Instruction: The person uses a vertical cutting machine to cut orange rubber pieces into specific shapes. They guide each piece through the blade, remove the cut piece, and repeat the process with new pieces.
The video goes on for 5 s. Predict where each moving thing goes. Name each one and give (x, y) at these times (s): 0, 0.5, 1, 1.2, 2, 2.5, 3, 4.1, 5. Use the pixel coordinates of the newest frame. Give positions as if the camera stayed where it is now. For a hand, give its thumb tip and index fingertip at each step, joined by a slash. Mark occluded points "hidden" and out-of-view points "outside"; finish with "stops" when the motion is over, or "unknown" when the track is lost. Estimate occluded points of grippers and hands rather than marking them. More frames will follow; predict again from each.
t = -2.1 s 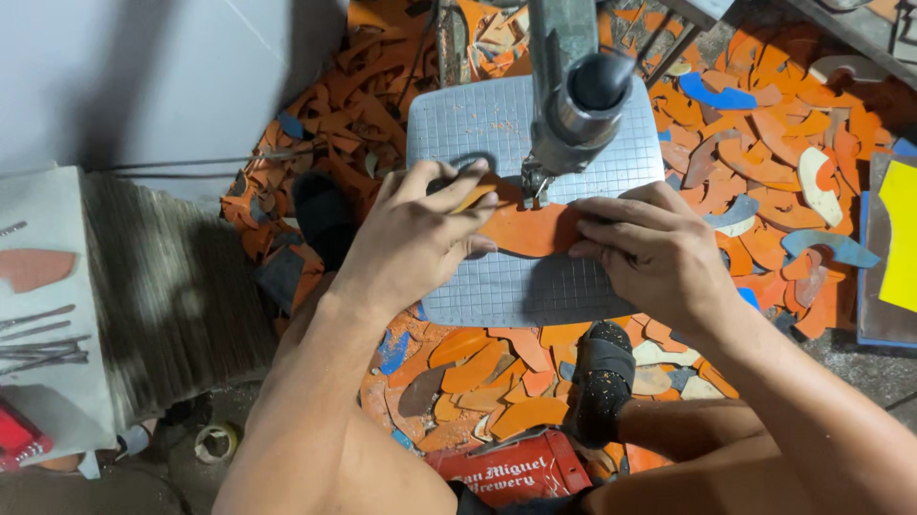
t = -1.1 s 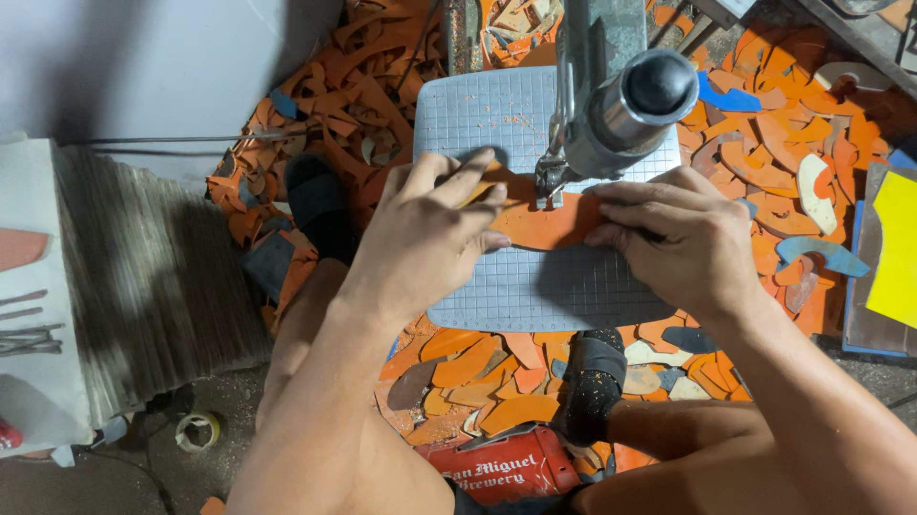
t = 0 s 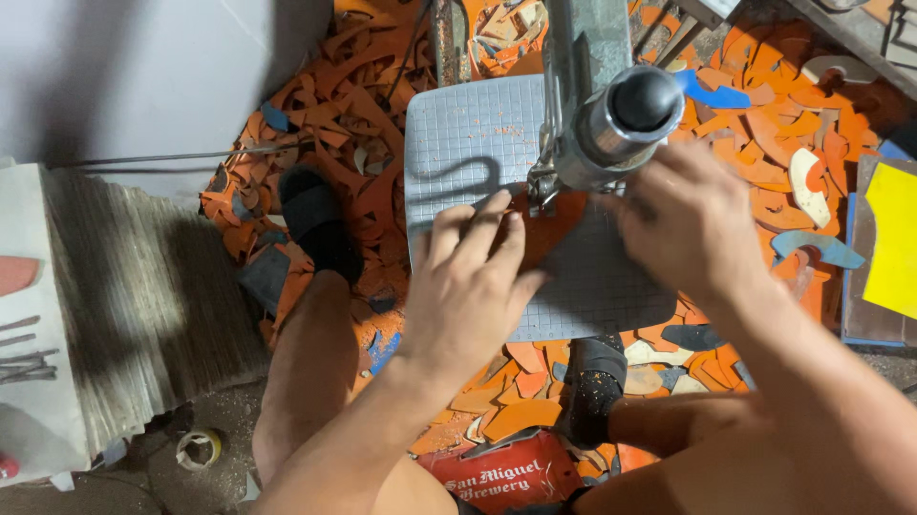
curved orange rubber piece: (552, 226) (536, 238) (538, 230) (537, 224) (537, 200) (529, 187) (525, 177) (519, 152) (516, 138)
left hand: (539, 280)/(515, 224) (513, 302)/(506, 252) (536, 292)/(520, 250) (537, 289)/(518, 248) (509, 273)/(512, 226) (524, 259)/(520, 227) (529, 252)/(520, 222) (524, 227)/(515, 204) (510, 216)/(508, 188)
right hand: (604, 201)/(610, 180) (572, 272)/(569, 231) (576, 247)/(571, 209) (576, 237)/(570, 204) (553, 294)/(560, 254) (578, 279)/(570, 240) (584, 261)/(574, 226) (595, 218)/(578, 193) (596, 194)/(583, 185)

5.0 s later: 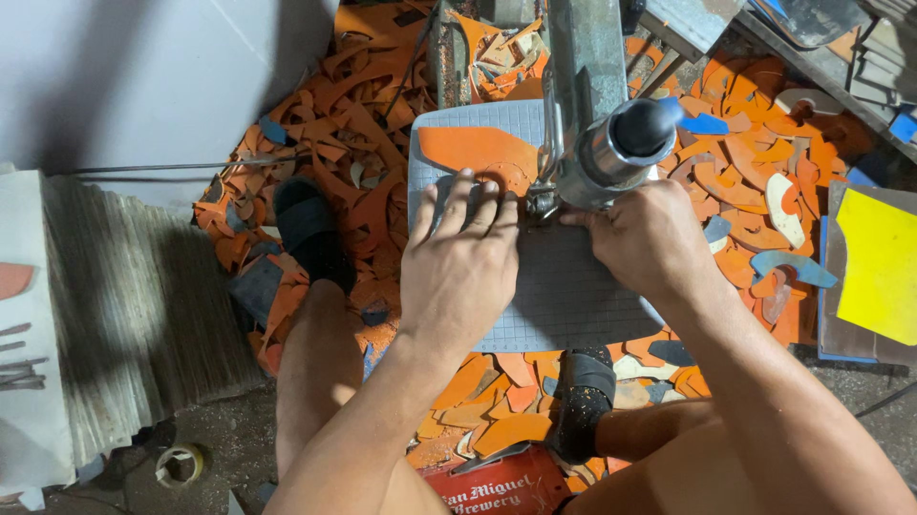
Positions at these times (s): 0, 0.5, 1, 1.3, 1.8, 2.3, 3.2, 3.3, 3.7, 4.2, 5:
curved orange rubber piece: (513, 157) (756, 163) hidden hidden hidden hidden hidden hidden hidden hidden hidden
curved orange rubber piece: hidden hidden hidden hidden (527, 293) (523, 272) (527, 259) (530, 256) (541, 253) (547, 251) (548, 242)
small rounded orange rubber offcut: (496, 182) (472, 161) hidden hidden hidden hidden hidden hidden hidden hidden hidden
left hand: (507, 232)/(505, 205) (461, 214)/(454, 184) (367, 208)/(299, 159) (380, 215)/(337, 177) (501, 346)/(493, 297) (484, 292)/(479, 248) (494, 280)/(484, 236) (498, 283)/(485, 239) (506, 279)/(496, 242) (525, 285)/(507, 248) (545, 284)/(519, 237)
right hand: (588, 212)/(576, 203) (727, 195)/(744, 174) (543, 356)/(547, 343) (527, 404)/(525, 394) (588, 321)/(582, 284) (589, 310)/(576, 281) (601, 279)/(582, 255) (610, 273)/(585, 249) (610, 248)/(607, 223) (622, 215)/(618, 195) (619, 180)/(624, 175)

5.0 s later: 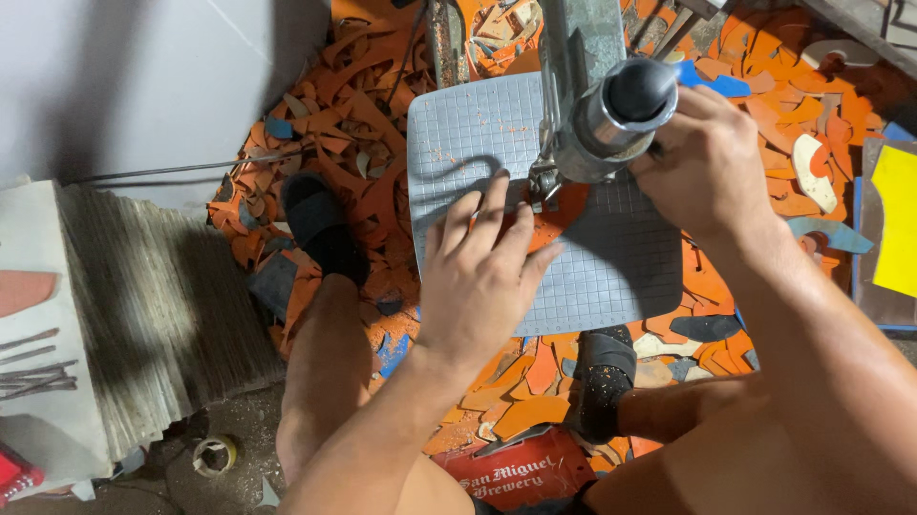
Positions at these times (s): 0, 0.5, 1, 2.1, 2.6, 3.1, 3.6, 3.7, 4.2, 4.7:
curved orange rubber piece: (559, 215) (537, 237) (540, 233) (543, 201) (540, 190) (537, 180) (538, 181) (536, 181) (529, 167) (525, 155)
left hand: (558, 257)/(528, 210) (487, 280)/(495, 251) (517, 292)/(507, 262) (558, 284)/(538, 272) (563, 275)/(544, 258) (555, 266)/(546, 247) (538, 270)/(525, 205) (539, 264)/(529, 205) (537, 255)/(529, 200) (539, 242)/(528, 196)
right hand: (632, 146)/(636, 140) (582, 264)/(585, 217) (582, 248)/(585, 206) (599, 227)/(591, 191) (604, 226)/(590, 187) (608, 227)/(594, 184) (579, 266)/(583, 240) (582, 259)/(584, 236) (600, 245)/(589, 219) (597, 231)/(588, 207)

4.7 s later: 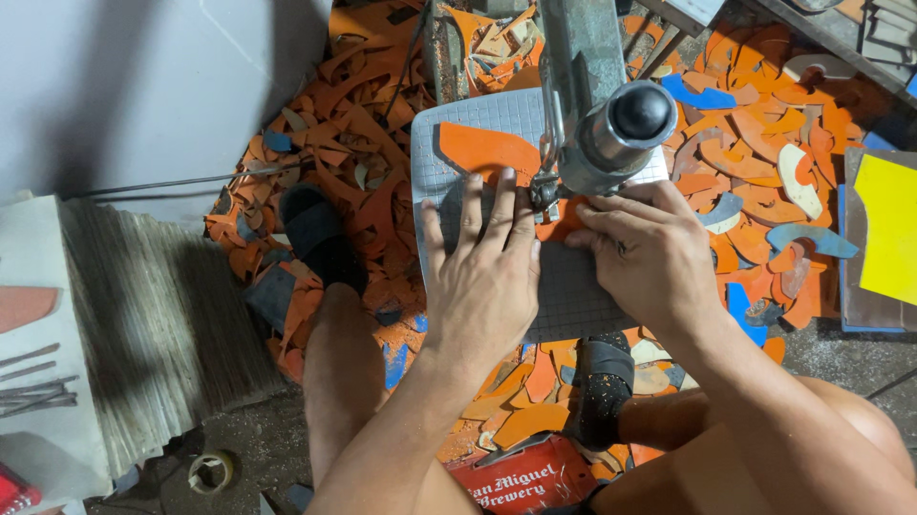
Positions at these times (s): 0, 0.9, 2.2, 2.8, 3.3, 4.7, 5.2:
curved orange rubber piece: hidden hidden hidden hidden (522, 293) (541, 253) (550, 241)
left hand: (535, 247)/(523, 202) (530, 249)/(511, 194) (306, 164)/(226, 109) (382, 218)/(349, 189) (497, 341)/(493, 282) (511, 270)/(503, 228) (517, 270)/(506, 230)
right hand: (591, 234)/(581, 212) (585, 210)/(577, 193) (609, 316)/(606, 288) (510, 419)/(489, 403) (580, 305)/(570, 282) (616, 274)/(591, 253) (625, 248)/(604, 225)

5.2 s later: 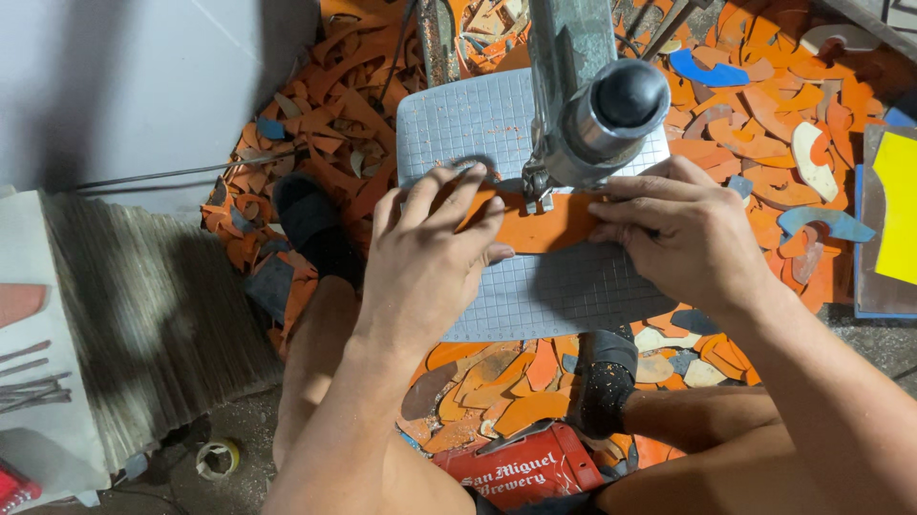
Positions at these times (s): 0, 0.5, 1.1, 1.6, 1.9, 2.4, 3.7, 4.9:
curved orange rubber piece: (542, 225) (550, 222) (554, 216) (556, 218) (525, 236) (531, 236) (535, 198) (525, 181)
left hand: (508, 254)/(498, 213) (529, 260)/(505, 221) (546, 256)/(515, 216) (540, 254)/(522, 209) (498, 297)/(494, 249) (514, 295)/(505, 255) (563, 277)/(542, 235) (526, 275)/(517, 218)
right hand: (619, 231)/(597, 208) (615, 199)/(610, 182) (621, 163)/(622, 139) (618, 198)/(606, 184) (573, 279)/(563, 224) (579, 261)/(567, 213) (585, 219)/(579, 190) (573, 255)/(579, 223)

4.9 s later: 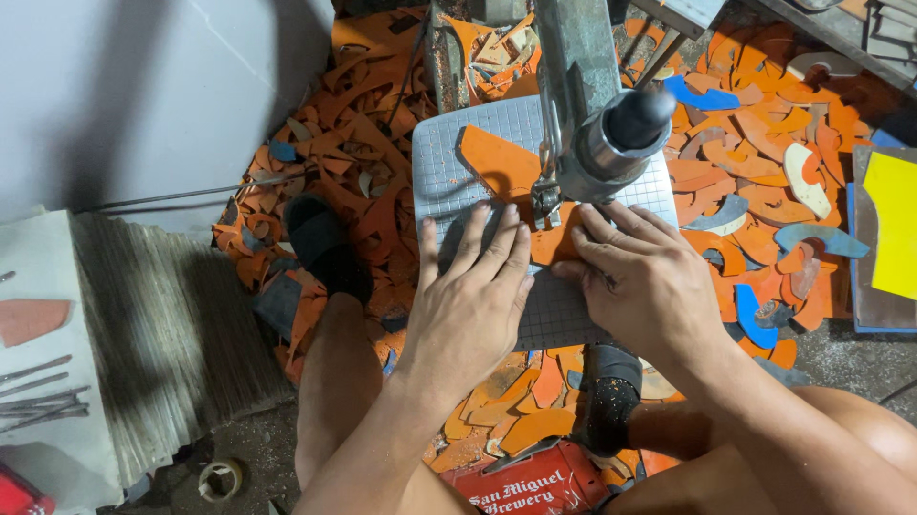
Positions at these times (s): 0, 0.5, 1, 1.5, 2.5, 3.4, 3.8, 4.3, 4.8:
curved orange rubber piece: (527, 193) (522, 180) (518, 170) (510, 164) (499, 141) hidden hidden hidden hidden
left hand: (530, 283)/(520, 228) (531, 274)/(522, 224) (529, 264)/(519, 218) (525, 261)/(517, 212) (510, 235)/(509, 194) (361, 203)/(292, 154) (397, 245)/(392, 216) (397, 255)/(396, 227) (487, 300)/(482, 259)
right hand: (574, 264)/(579, 233) (585, 247)/(577, 212) (585, 240)/(576, 210) (591, 224)/(574, 211) (601, 194)/(597, 190) (682, 296)/(694, 290) (506, 391)/(503, 367) (520, 385)/(509, 380) (584, 328)/(580, 304)

